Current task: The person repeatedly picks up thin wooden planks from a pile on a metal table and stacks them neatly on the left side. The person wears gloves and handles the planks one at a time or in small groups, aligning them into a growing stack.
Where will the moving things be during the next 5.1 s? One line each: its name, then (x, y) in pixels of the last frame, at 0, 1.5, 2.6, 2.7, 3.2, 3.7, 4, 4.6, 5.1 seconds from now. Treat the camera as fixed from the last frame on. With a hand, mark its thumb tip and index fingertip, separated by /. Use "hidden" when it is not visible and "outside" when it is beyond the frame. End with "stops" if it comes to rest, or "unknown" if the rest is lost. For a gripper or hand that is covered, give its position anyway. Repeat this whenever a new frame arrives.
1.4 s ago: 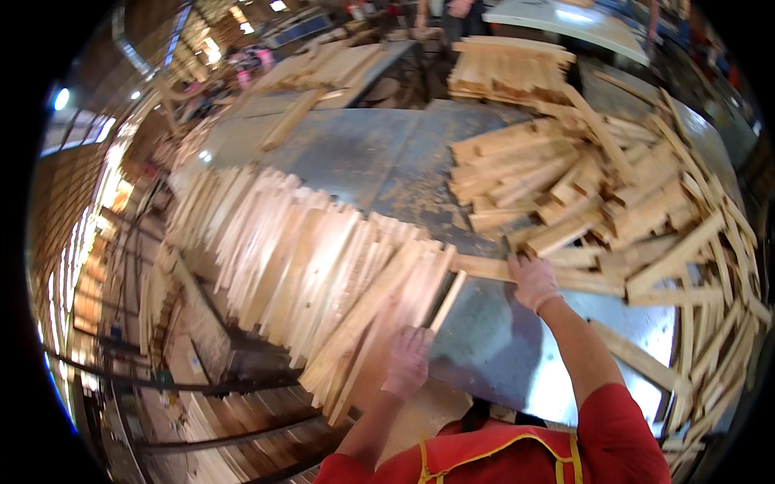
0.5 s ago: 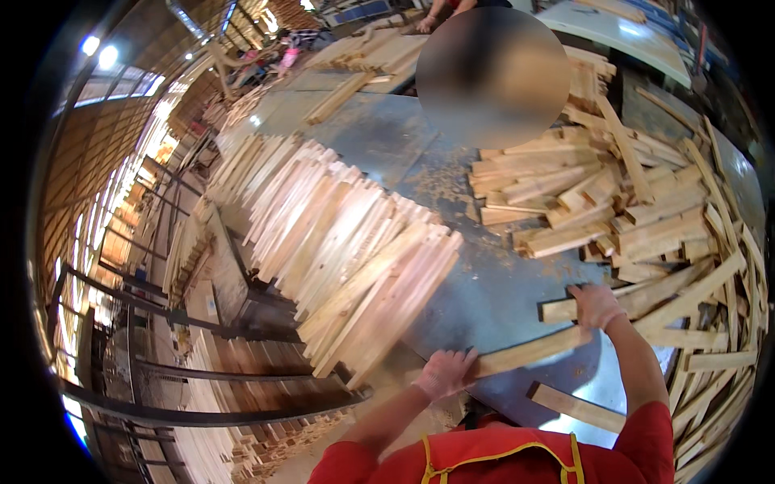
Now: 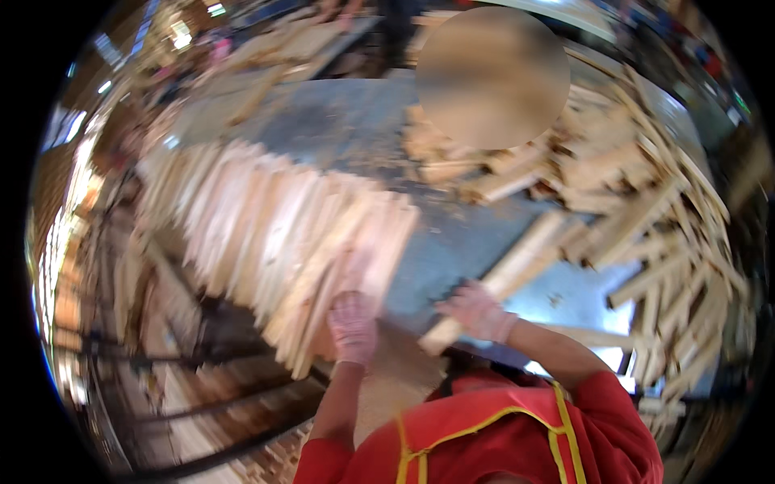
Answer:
thin wooden plank: (386, 273) (378, 292) hidden hidden hidden hidden hidden hidden hidden
thin wooden plank: (496, 280) (407, 282) (396, 278) (396, 278) hidden hidden hidden hidden hidden
thin wooden plank: (532, 269) (422, 278) (404, 280) (404, 280) hidden hidden hidden hidden hidden
thin wooden plank: (584, 338) (578, 353) (412, 282) (412, 282) hidden hidden hidden hidden hidden
thin wooden plank: hidden (594, 264) (541, 290) (526, 290) (414, 279) (418, 285) (418, 285) (418, 285) hidden
thin wooden plank: hidden (629, 256) (629, 256) (629, 256) (645, 256) (558, 288) (525, 288) (432, 282) (428, 292)
thin wooden plank: hidden hidden (645, 316) (645, 316) (645, 316) (653, 313) (604, 306) (449, 273) (439, 299)
thin wooden plank: hidden (643, 231) (643, 231) (643, 231) (643, 231) (643, 231) (643, 231) (643, 231) (565, 261)
left hand: (372, 318)/(360, 294) (413, 310)/(400, 276) (429, 317)/(418, 285) (445, 321)/(435, 290) (409, 317)/(397, 287) (518, 322)/(516, 287) (494, 330)/(491, 308) (432, 323)/(422, 291) (512, 331)/(502, 291)
right hand: (461, 321)/(445, 307) (522, 375)/(509, 341) (535, 264)/(558, 251) (527, 263)/(546, 254) (600, 277)/(602, 258) (646, 298)/(667, 283) (598, 322)/(617, 294) (444, 275)/(451, 279) (542, 297)/(557, 271)

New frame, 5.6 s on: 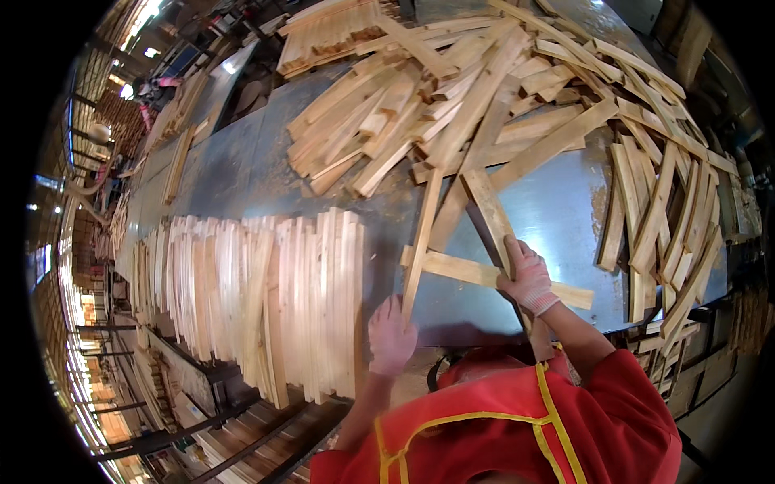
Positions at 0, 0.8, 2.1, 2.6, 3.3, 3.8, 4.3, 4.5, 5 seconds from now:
thin wooden plank: (419, 250) (365, 299) hidden hidden hidden hidden hidden hidden hidden
thin wooden plank: (506, 257) (391, 258) (375, 296) (375, 296) hidden hidden hidden hidden hidden
thin wooden plank: (496, 278) (410, 253) (386, 295) (386, 295) hidden hidden hidden hidden hidden
thin wooden plank: hidden hidden (509, 246) (403, 293) (392, 294) (392, 294) (392, 294) (392, 294) hidden
thin wooden plank: hidden hidden (506, 291) (480, 264) (510, 267) (457, 325) (398, 295) stops
thin wooden plank: (473, 163) (473, 163) (473, 163) (455, 158) (470, 232) (480, 258) (484, 296) stops
pair of wooden planks: hidden hidden hidden hidden (520, 193) (520, 193) (473, 214) (473, 202) (444, 293)
left hand: (407, 325)/(392, 294) (414, 324)/(383, 296) (463, 373)/(445, 344) (410, 370)/(391, 350) (429, 312)/(446, 310) (447, 393)/(434, 372) (403, 354)/(378, 332) (387, 365)/(357, 353) (379, 391)/(388, 389)
right hand: (501, 282)/(509, 239) (404, 298)/(414, 256) (500, 296)/(471, 277) (448, 220)/(422, 205) (454, 316)/(436, 315) (477, 245)/(487, 207) (502, 226)/(477, 192) (505, 203)/(480, 166) (450, 259)/(463, 261)

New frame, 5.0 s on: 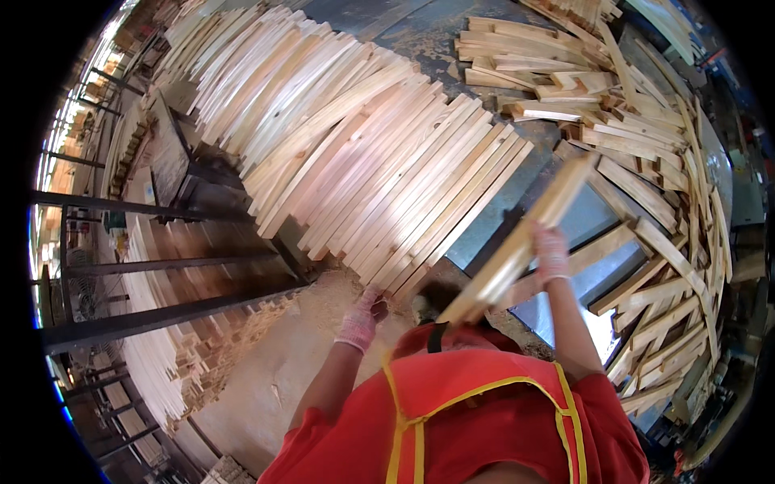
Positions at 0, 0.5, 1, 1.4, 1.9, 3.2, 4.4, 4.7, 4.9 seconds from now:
thin wooden plank: (567, 267) (567, 267) (567, 267) (567, 267) (567, 267) (624, 273) (519, 216) (508, 214) (518, 223)
pair of wooden planks: (519, 242) (475, 226) (465, 213) (455, 223) (455, 223) hidden hidden hidden hidden
thin wooden plank: (637, 192) (637, 192) (607, 182) (607, 207) (471, 235) (471, 235) hidden hidden hidden
thin wooden plank: hidden hidden hidden hidden hidden (629, 289) (549, 250) (501, 217) (498, 222)
left hand: (374, 286)/(380, 291) (355, 288)/(374, 297) (417, 252)/(409, 215) (306, 215)/(296, 185) (320, 251)/(301, 227) (321, 209)/(312, 177) (455, 296)/(450, 268) (460, 294)/(461, 257) (465, 287)/(466, 255)
right hand: (534, 221)/(535, 232) (603, 249)/(621, 230) (609, 187)/(608, 175) (615, 198)/(618, 197) (527, 230)/(536, 218) (588, 283)/(619, 281) (548, 244)/(552, 239) (499, 235)/(501, 229) (599, 254)/(613, 249)

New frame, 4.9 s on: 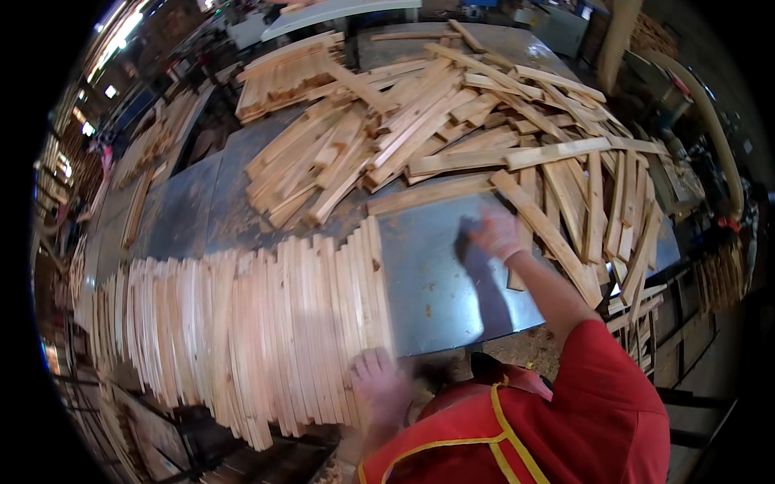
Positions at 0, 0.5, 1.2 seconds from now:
thin wooden plank: (381, 302) (376, 318) (376, 318)
thin wooden plank: (549, 236) (549, 236) (435, 274)
thin wooden plank: (558, 152) (558, 152) (451, 255)
left hand: (402, 368)/(379, 349) (462, 323)/(444, 309) (434, 338)/(415, 327)
right hand: (476, 237)/(483, 219) (466, 216)/(465, 182) (464, 282)/(460, 261)

